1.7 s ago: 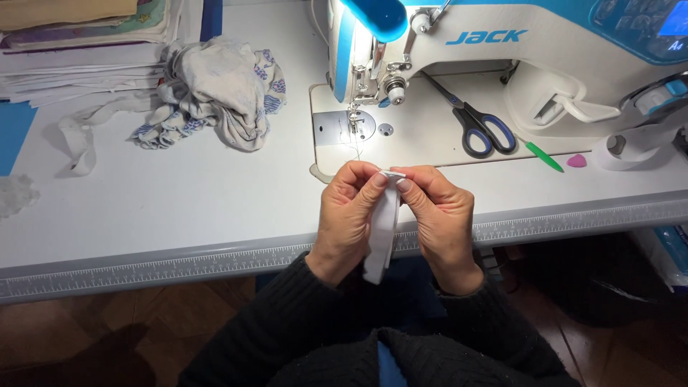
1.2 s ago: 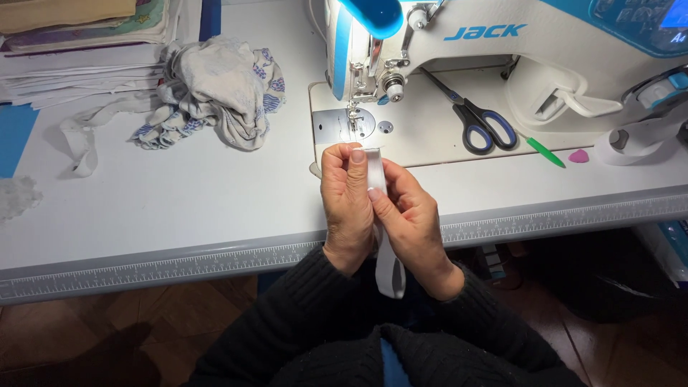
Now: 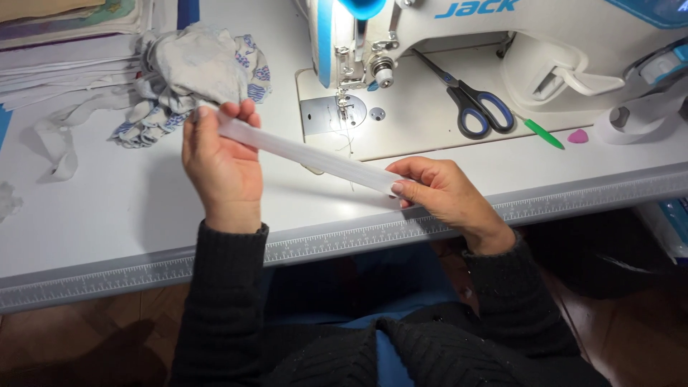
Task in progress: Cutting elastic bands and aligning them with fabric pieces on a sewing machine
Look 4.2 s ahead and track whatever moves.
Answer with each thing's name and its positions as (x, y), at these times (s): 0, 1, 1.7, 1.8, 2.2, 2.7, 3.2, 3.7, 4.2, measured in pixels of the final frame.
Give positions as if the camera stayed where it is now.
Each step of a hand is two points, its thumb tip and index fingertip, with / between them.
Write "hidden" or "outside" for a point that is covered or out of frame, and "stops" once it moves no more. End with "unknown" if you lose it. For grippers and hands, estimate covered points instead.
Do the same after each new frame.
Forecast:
white elastic band loop: (312, 158) (325, 148) (290, 172) (290, 172) (297, 175) (297, 177) stops
left hand: (201, 109)/(207, 112) (260, 143)/(235, 117) (394, 141)/(394, 139) stops
right hand: (390, 188)/(381, 173) (408, 159)/(413, 148) (397, 148)/(400, 143) (396, 149)/(398, 146) (400, 152)/(400, 151) stops

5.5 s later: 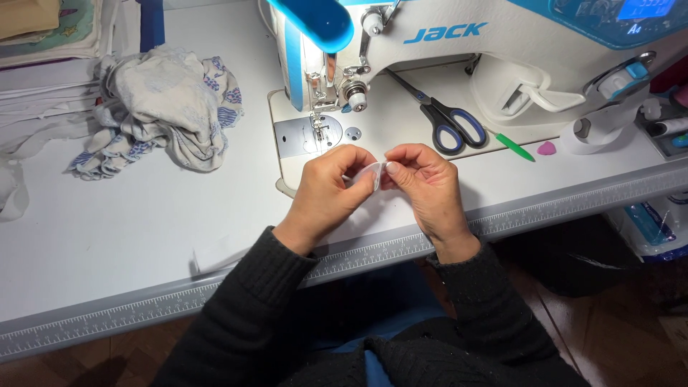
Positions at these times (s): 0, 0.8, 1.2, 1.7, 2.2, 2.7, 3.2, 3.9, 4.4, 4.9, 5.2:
white elastic band loop: (360, 177) (360, 196) (357, 212) (298, 193) (314, 183) (340, 178) (342, 180) (320, 185) stops
pink tailor's chalk: (546, 148) (546, 148) (546, 148) (546, 148) (546, 148) (551, 148) (556, 148) (380, 178) (377, 172) (377, 176) (377, 180)
left hand: (376, 174)/(376, 165) (373, 174)/(377, 180) (362, 171)/(359, 175) (368, 198)/(369, 193) (403, 228)/(385, 193) (408, 233)/(394, 192) (417, 232)/(400, 193) (401, 232)/(382, 187) stops
right hand: (388, 164)/(388, 157) (409, 170)/(404, 161) (396, 172)/(395, 169) (393, 174)/(389, 172) (406, 170)/(402, 164) (556, 153)/(560, 149) (545, 150)/(560, 146) (383, 178)/(384, 169) (386, 168)/(383, 163) (383, 171)/(382, 167) (382, 176)/(382, 170)

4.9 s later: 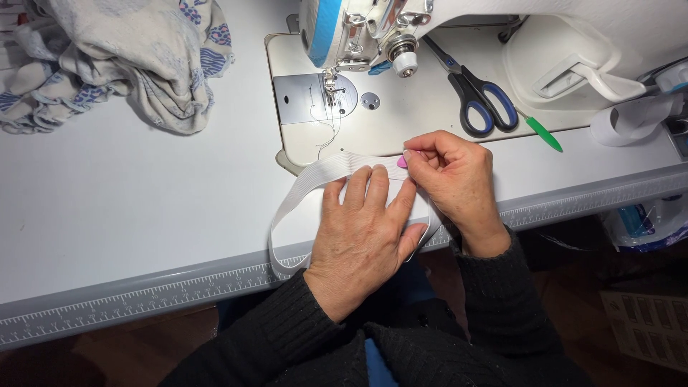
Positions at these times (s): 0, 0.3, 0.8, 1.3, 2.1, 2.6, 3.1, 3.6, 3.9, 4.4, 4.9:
white elastic band loop: (332, 166) (331, 165) (331, 166) (331, 166) (332, 166) (331, 164) (348, 187) (336, 175) (358, 226) (354, 201) (369, 206)
pink tailor's chalk: (403, 162) (402, 166) (403, 175) (406, 157) (416, 143) (413, 137) (416, 141) (421, 145) stops
left hand: (422, 226)/(408, 175) (422, 227)/(408, 175) (422, 227)/(403, 180) (420, 227)/(407, 179) (421, 226)/(409, 182) (417, 232)/(405, 194) (320, 208)/(325, 199) (251, 193)/(256, 187) (295, 154)/(302, 162) (309, 156)/(308, 185) (358, 142)/(363, 157)
right hand: (406, 154)/(404, 149) (402, 160)/(403, 152) (409, 167)/(401, 163) (409, 148)/(406, 144) (414, 139)/(418, 131) (411, 132)/(410, 117) (389, 169)/(383, 153) (416, 147)/(403, 139) (426, 148)/(383, 148) (424, 147)/(430, 122) (382, 178)/(391, 136)

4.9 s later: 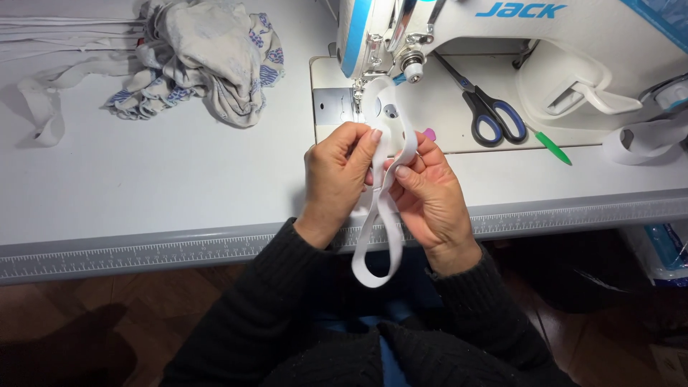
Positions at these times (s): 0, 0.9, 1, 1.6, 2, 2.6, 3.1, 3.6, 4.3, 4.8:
white elastic band loop: (383, 188) (407, 179) (407, 179) (404, 188) (403, 187) (407, 183) (392, 200) (357, 192) (357, 148) (360, 148)
left hand: (376, 131)/(380, 144) (405, 206)/(392, 189) (403, 201)/(390, 187) (401, 195)/(390, 207) (396, 196)/(388, 208) (400, 194)/(397, 194) (374, 212)/(372, 215) (337, 198)/(340, 201) (329, 144)/(332, 149) (333, 145)/(333, 151)
right hand: (396, 167)/(407, 135) (424, 168)/(448, 149) (426, 168)/(449, 151) (415, 183)/(428, 153) (409, 188)/(431, 155) (409, 188)/(435, 163) (446, 173)/(475, 152) (424, 209)/(434, 183) (439, 153)/(447, 137) (441, 150)/(447, 133)

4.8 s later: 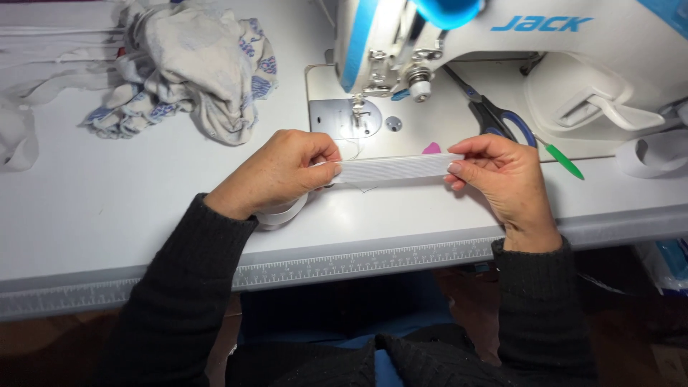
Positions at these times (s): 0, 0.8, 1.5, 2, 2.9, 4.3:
white elastic band loop: (360, 170) (310, 191) (301, 211) (300, 211) (298, 213) (309, 199)
left hand: (331, 170)/(331, 176) (430, 172)/(426, 170) (432, 164)/(427, 171) (428, 161)/(427, 170) (432, 169)/(426, 162) (394, 212)/(380, 213)
right hand: (447, 170)/(453, 151) (421, 181)/(434, 159) (428, 171)/(431, 172) (434, 177)/(431, 177) (428, 174)/(427, 170) (410, 204)/(405, 201)

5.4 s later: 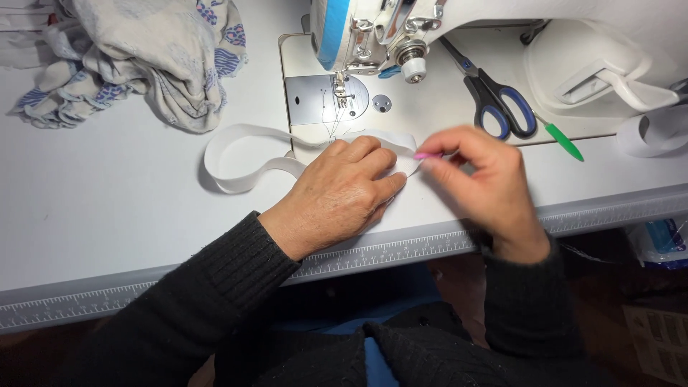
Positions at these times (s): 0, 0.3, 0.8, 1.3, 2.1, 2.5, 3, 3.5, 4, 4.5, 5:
white elastic band loop: (301, 156) (305, 150) (318, 137) (315, 137) (319, 138) (322, 136) (327, 132) (331, 132) (329, 143) (319, 148) (319, 148)
pink tailor's chalk: (424, 156) (407, 155) (392, 157) (392, 160) (394, 169) (398, 173) (428, 176) (448, 168) hidden hidden hidden
left hand: (389, 192)/(398, 181) (388, 192)/(389, 183) (384, 189)/(380, 191) (383, 192)/(377, 192) (385, 190)/(378, 191) (384, 189)/(377, 191) (385, 189)/(379, 192) (383, 188)/(375, 194) (305, 206)/(323, 176) (279, 187)/(293, 158) (283, 175)/(274, 183)
right hand: (418, 163)/(421, 153) (406, 160)/(405, 155) (397, 159)/(392, 151) (394, 157)/(389, 151) (400, 163)/(391, 159) (402, 168)/(394, 166) (426, 172)/(422, 165) (457, 158)/(453, 146) (388, 138)/(383, 136) (380, 143)/(371, 143) (380, 140)/(373, 139)

